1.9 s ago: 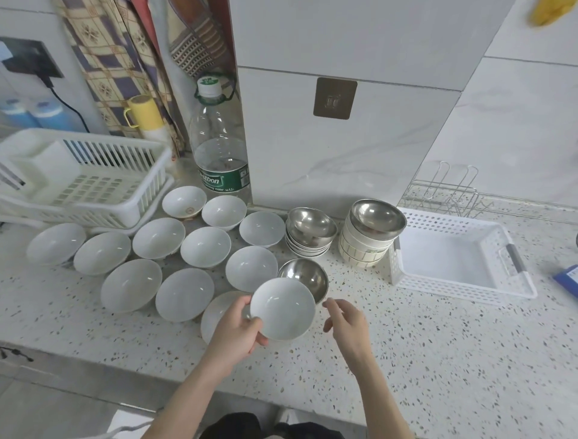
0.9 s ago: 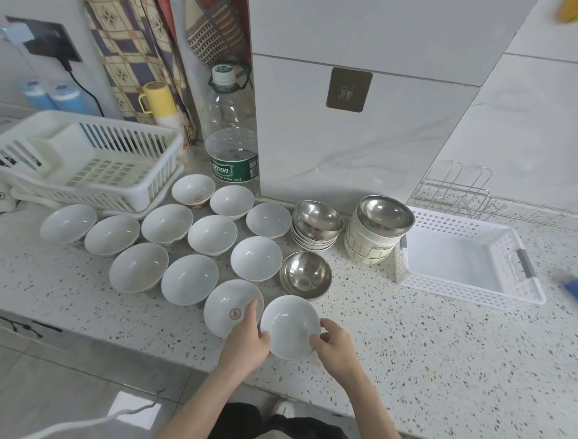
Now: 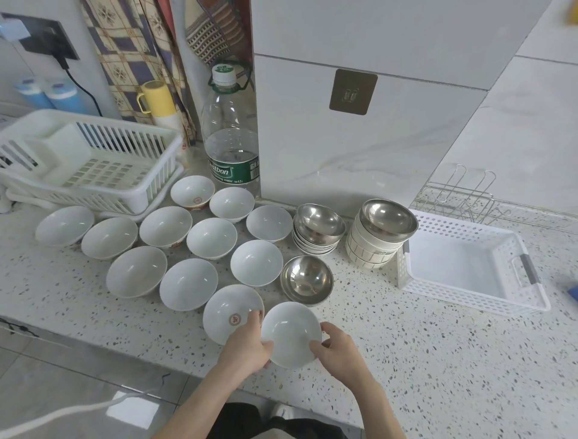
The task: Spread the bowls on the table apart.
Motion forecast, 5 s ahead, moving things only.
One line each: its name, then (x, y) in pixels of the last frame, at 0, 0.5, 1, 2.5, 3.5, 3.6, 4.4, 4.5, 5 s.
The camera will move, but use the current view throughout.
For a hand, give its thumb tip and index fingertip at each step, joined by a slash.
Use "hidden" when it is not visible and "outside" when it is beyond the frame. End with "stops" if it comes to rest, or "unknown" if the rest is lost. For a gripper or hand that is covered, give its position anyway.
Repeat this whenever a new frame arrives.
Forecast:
stainless steel bowl: (320, 224) (320, 224) (321, 220) (241, 236) (307, 292) (324, 302) (365, 295) (360, 293) (358, 291)
white ceramic bowl: hidden hidden hidden (317, 223) (388, 316) (402, 325) (437, 327) (434, 328) (432, 331)
left hand: (268, 339)/(262, 313) (284, 242)/(281, 248) (304, 222)/(297, 217) (229, 249)/(231, 248) (284, 297)/(286, 285) (303, 303)/(301, 290) (350, 306)/(339, 284) (347, 306)/(336, 285) (348, 308)/(327, 277)
right hand: (313, 343)/(308, 334) (345, 278)/(339, 277) (346, 258)/(341, 252) (335, 235)/(337, 223) (386, 352)/(410, 327) (400, 360)/(425, 336) (453, 356)/(463, 327) (449, 358)/(459, 327) (447, 361)/(454, 329)

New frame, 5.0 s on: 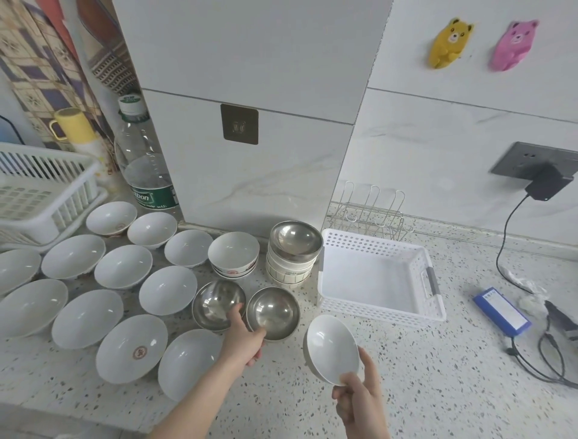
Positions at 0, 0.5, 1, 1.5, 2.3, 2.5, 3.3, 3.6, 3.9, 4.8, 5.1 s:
white ceramic bowl: (332, 349) (320, 357) (266, 378) (256, 376) (255, 371) stops
white bowl with red pattern: (233, 251) (233, 251) (233, 251) (233, 251) (233, 251) (233, 251) (235, 250) (224, 246) (178, 259) (135, 276) (145, 274)
left hand: (259, 331)/(243, 301) (258, 331)/(238, 300) (211, 344)/(214, 332) (195, 344)/(200, 330) (200, 324)/(205, 315) (206, 287)/(201, 278) (210, 261)/(222, 248) (197, 259)/(210, 241) (153, 276)/(166, 259) (112, 299)/(129, 281) (125, 298)/(135, 281)
right hand: (344, 379)/(352, 345) (335, 388)/(342, 352) (289, 408)/(287, 365) (274, 408)/(279, 365) (272, 376)/(291, 351) (296, 352)/(309, 332) (287, 333)/(286, 323) (274, 314)/(274, 303) (253, 279)/(251, 277) (248, 274)/(244, 250) (251, 286)/(253, 247)

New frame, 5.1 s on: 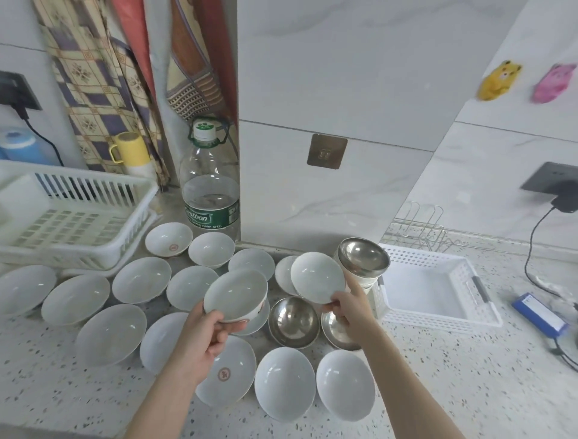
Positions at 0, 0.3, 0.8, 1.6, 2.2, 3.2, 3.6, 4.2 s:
white bowl with red pattern: (236, 295) (269, 299) (312, 313) (337, 325) (363, 337) (414, 406) (411, 405) (410, 404)
small white bowl: (318, 277) (373, 321) (405, 344) (398, 340) stops
left hand: (220, 320)/(228, 303) (249, 324)/(259, 305) (294, 339)/(301, 323) (321, 351)/(326, 327) (340, 359)/(348, 324) outside/(392, 370) outside/(384, 369) outside/(374, 362)
right hand: (335, 302)/(331, 264) (390, 354)/(391, 315) (426, 383)/(423, 339) (421, 370)/(419, 336) (423, 354)/(431, 359) (439, 424)/(427, 408) (438, 427)/(425, 405) (432, 417)/(422, 402)

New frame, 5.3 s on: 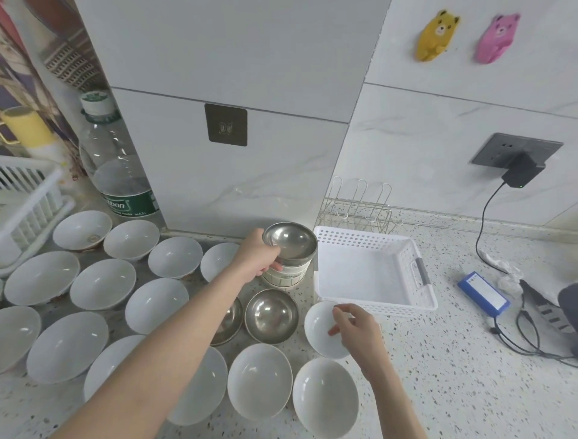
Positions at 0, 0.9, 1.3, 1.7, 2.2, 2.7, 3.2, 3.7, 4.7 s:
stainless steel bowl: (290, 243) (220, 248) (220, 262) (276, 293) (308, 323) (314, 337) (315, 343) (320, 343) (377, 394)
cream ceramic bowl: hidden (286, 246) (298, 237) (372, 265) (422, 335) (399, 342) (392, 336) stops
left hand: (274, 249)/(275, 241) (211, 258)/(215, 259) (208, 278)/(212, 275) (268, 312)/(272, 298) (310, 344)/(310, 333) (319, 360)/(318, 344) (321, 376)/(312, 345) (327, 374)/(316, 344) (395, 414)/(357, 368)
right hand: (336, 308)/(331, 307) (309, 264)/(305, 255) (319, 262)/(313, 251) (383, 298)/(381, 291) (433, 364)/(423, 345) (415, 364)/(405, 336) (408, 363)/(399, 333) (402, 345)/(397, 329) (419, 406)/(410, 400)

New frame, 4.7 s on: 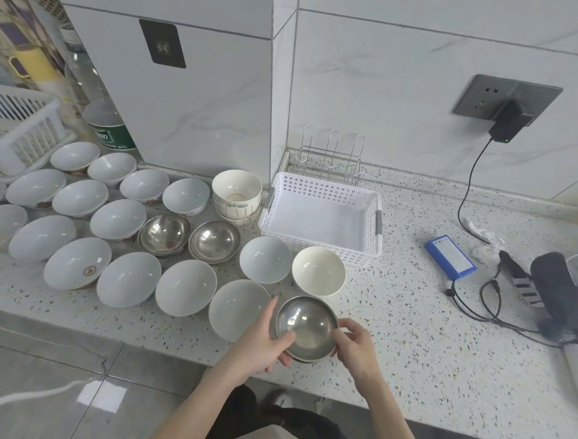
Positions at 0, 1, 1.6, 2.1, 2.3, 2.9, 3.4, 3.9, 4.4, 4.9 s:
cream bowl with green print: (237, 190) (237, 190) (240, 191) (241, 192) (235, 187) (185, 185) (179, 189) (246, 223) (286, 259) (286, 274)
beige striped bowl: hidden hidden hidden hidden hidden (237, 198) (247, 186) (346, 222) (391, 300) (373, 286)
left hand: (296, 331)/(278, 293) (269, 296)/(262, 271) (222, 189)/(211, 188) (218, 190)/(228, 183) (212, 191)/(223, 181) (171, 198)/(174, 190) (168, 207)/(172, 196) (231, 242)/(238, 221) (270, 279)/(277, 254) (267, 294)/(276, 268)
right hand: (332, 336)/(325, 330) (341, 291)/(338, 292) (275, 226)/(272, 227) (266, 219)/(263, 217) (261, 216)/(257, 214) (248, 207)/(252, 212) (260, 205)/(260, 201) (351, 257)/(347, 247) (399, 329)/(402, 314) (383, 314)/(381, 300)

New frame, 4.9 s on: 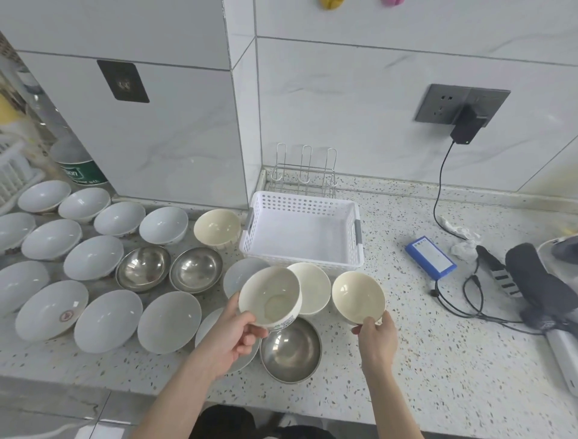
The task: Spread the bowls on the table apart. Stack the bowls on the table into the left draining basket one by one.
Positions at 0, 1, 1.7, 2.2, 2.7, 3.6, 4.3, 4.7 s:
cream bowl with green print: (270, 297) (362, 357) (362, 360) (359, 356) (360, 360) hidden hidden hidden
left hand: (253, 320)/(259, 291) (329, 359)/(348, 324) (359, 395)/(346, 321) (351, 384)/(332, 318) (236, 332)/(245, 314) outside outside outside
right hand: (371, 324)/(368, 309) (385, 357)/(381, 370) (386, 370)/(378, 371) (378, 352)/(380, 351) (311, 293)/(313, 280) outside outside outside

